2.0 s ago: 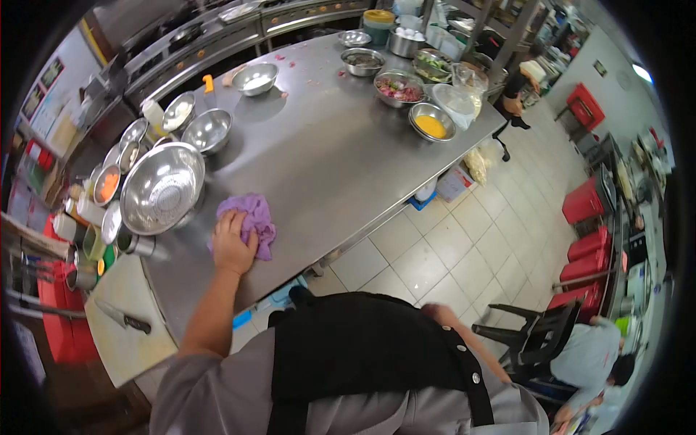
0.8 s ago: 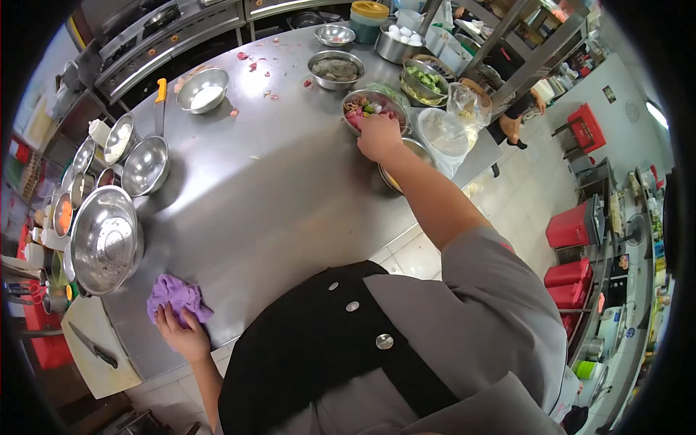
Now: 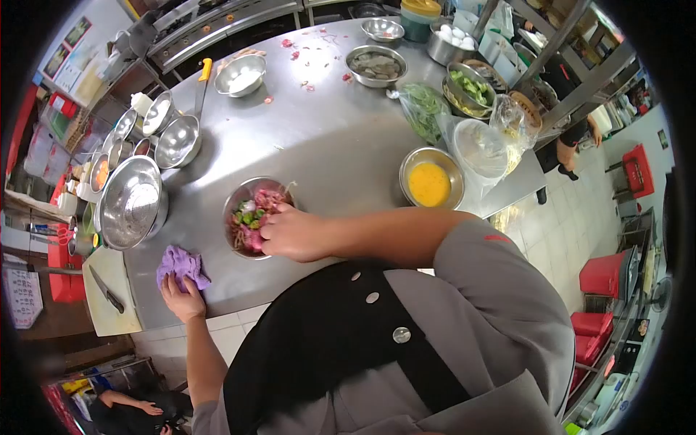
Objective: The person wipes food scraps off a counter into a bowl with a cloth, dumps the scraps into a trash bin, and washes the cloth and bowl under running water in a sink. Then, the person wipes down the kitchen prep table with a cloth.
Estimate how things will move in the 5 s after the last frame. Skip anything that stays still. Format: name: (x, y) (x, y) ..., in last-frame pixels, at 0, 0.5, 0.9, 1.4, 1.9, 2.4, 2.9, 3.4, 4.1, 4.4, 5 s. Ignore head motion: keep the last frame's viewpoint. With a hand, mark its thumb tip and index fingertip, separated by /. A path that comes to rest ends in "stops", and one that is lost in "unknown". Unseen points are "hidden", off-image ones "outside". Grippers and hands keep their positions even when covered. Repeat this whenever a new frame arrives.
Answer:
purple cloth: (183, 266) (210, 273) (323, 239) (296, 236) (250, 228) (369, 108) (352, 148) stops
steel bowl of onion peels and lime scraps: (259, 217) (200, 195) stops
small steel bowl: (383, 29) (383, 29) (383, 29) (383, 29) (383, 29) (383, 29) (383, 29) (378, 27) (319, 21) (211, 107) (166, 213)
left hand: (183, 278)/(170, 273) (201, 281)/(202, 287) (200, 261)/(188, 252) (196, 272)/(186, 266) (194, 274)/(186, 268) (195, 273)/(188, 268) (195, 272)/(187, 265) (195, 270)/(185, 261) (193, 270)/(184, 262) (191, 272)/(183, 268) (156, 240)/(156, 227)
right hand: (279, 249)/(274, 247) (265, 264)/(267, 252) (317, 261)/(312, 243) (305, 269)/(278, 264) (249, 239)/(234, 216) (364, 105)/(364, 84) (359, 80)/(361, 77) (378, 38)/(380, 30) (329, 30)/(325, 29) (242, 116)/(235, 118) (204, 206)/(183, 196)

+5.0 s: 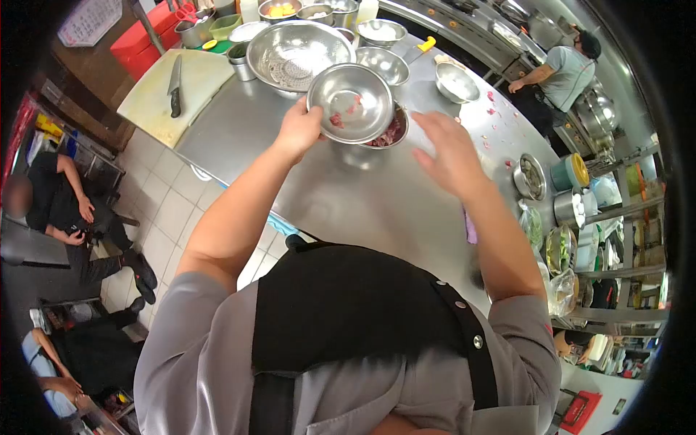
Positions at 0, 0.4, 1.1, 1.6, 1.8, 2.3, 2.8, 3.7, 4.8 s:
purple cloth: (471, 228) (471, 228) (471, 228) (479, 212) (467, 214) (393, 89) (383, 77) (453, 209) (447, 203)
small steel bowl: (350, 103) (372, 88) (373, 73) (351, 69) (356, 73) (382, 91) (373, 77) (384, 68) (384, 68)
left hand: (320, 109)/(325, 100) (340, 86)/(344, 61) (338, 73)/(346, 48) (329, 62)/(330, 63) (332, 61)/(334, 66) (365, 71)/(366, 61) (362, 56)/(367, 40) (358, 53)/(357, 54) (306, 130)/(302, 123)
right hand: (419, 147)/(416, 122) (393, 121)/(393, 90) (409, 133)/(409, 133) (485, 232)/(494, 202) (471, 212)/(479, 193) (401, 87)/(408, 69) (397, 79)/(389, 60) (472, 208)/(469, 187) (524, 174)/(527, 177)

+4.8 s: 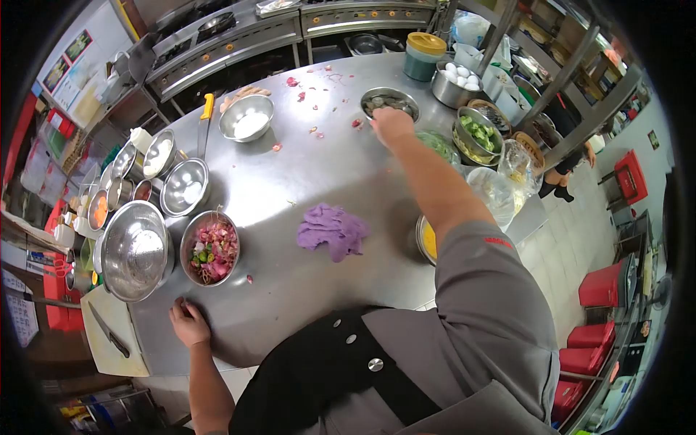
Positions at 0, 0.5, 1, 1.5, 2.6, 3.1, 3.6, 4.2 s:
purple cloth: (332, 231) (332, 231) (332, 231) (320, 232) (321, 171) (394, 127) (344, 128) (393, 67)
steel bowl of shrimp: (389, 107) (421, 95) (427, 97) stops
right hand: (372, 122)/(380, 119) (408, 106)/(415, 106) (356, 145)/(351, 130) (337, 250)/(310, 223) (320, 172)/(322, 157) (388, 129)/(391, 125) (341, 124)/(338, 113) (390, 65)/(393, 60)

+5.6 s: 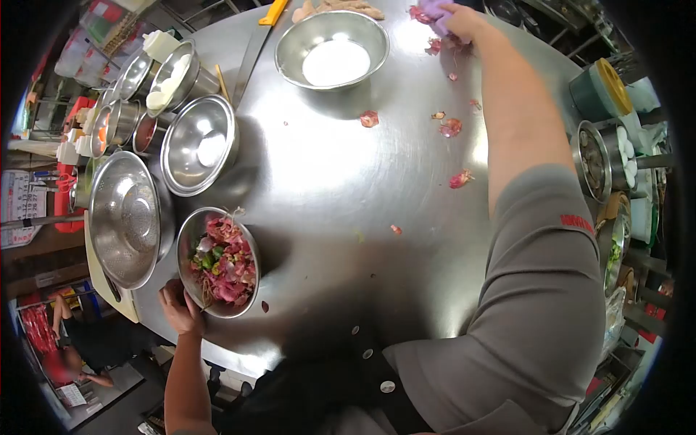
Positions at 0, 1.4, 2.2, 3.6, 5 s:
purple cloth: (437, 13) (432, 92) (430, 3) (482, 42) (467, 44)
right hand: (443, 25)/(434, 10) (460, 104)/(443, 89) (439, 15)/(437, 5) (502, 29)/(485, 10) (462, 35)/(458, 22)

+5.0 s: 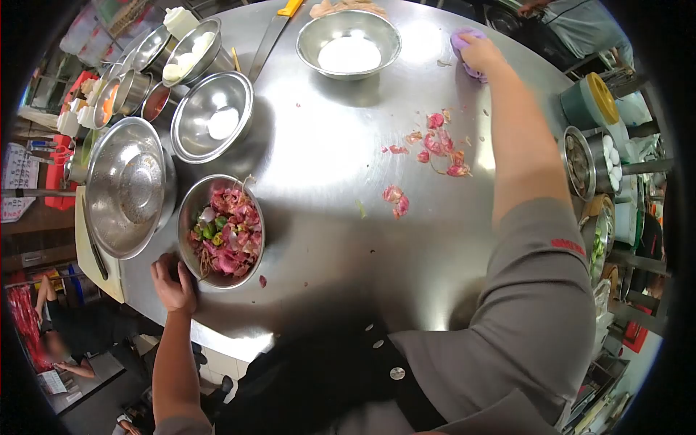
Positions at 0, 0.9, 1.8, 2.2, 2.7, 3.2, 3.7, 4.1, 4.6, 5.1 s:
purple cloth: (468, 52) (462, 65) (458, 53) (459, 52) (462, 56) (465, 92) (454, 97) (418, 180) (505, 144) (406, 216)
right hand: (463, 43)/(461, 31) (470, 44)/(456, 40) (445, 30)/(461, 32) (444, 29)/(461, 29) (450, 28)/(460, 29) (462, 69)/(451, 64) (456, 107)/(450, 82) (431, 184)/(411, 149) (503, 146)/(505, 124) (411, 216)/(406, 180)

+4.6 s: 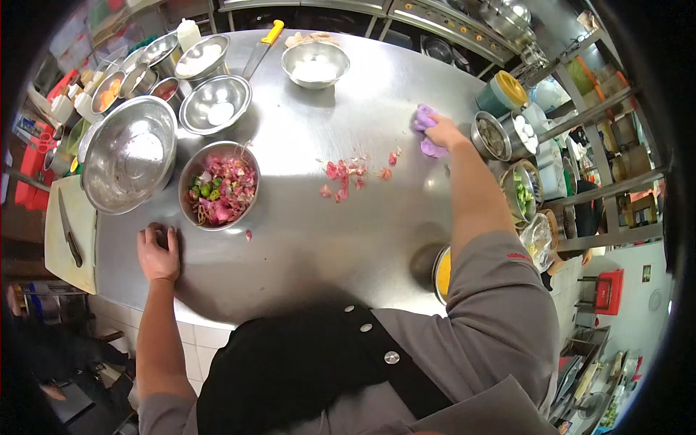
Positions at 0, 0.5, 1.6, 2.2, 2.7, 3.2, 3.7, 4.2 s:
purple cloth: (428, 130) (361, 158) (305, 155) (266, 135) (324, 166) (418, 122) (325, 177) (389, 195)
left hand: (169, 229)/(159, 227) (168, 232)/(158, 230) (167, 232)/(158, 227) (168, 232)/(157, 230) (168, 231)/(158, 229) (168, 230)/(159, 227) (159, 228)/(157, 228) (195, 206)/(203, 207)
right hand: (427, 131)/(427, 118) (364, 154)/(358, 137) (306, 159)/(298, 146) (268, 141)/(257, 131) (342, 166)/(324, 153) (418, 114)/(418, 102) (321, 198)/(312, 177) (394, 189)/(397, 165)

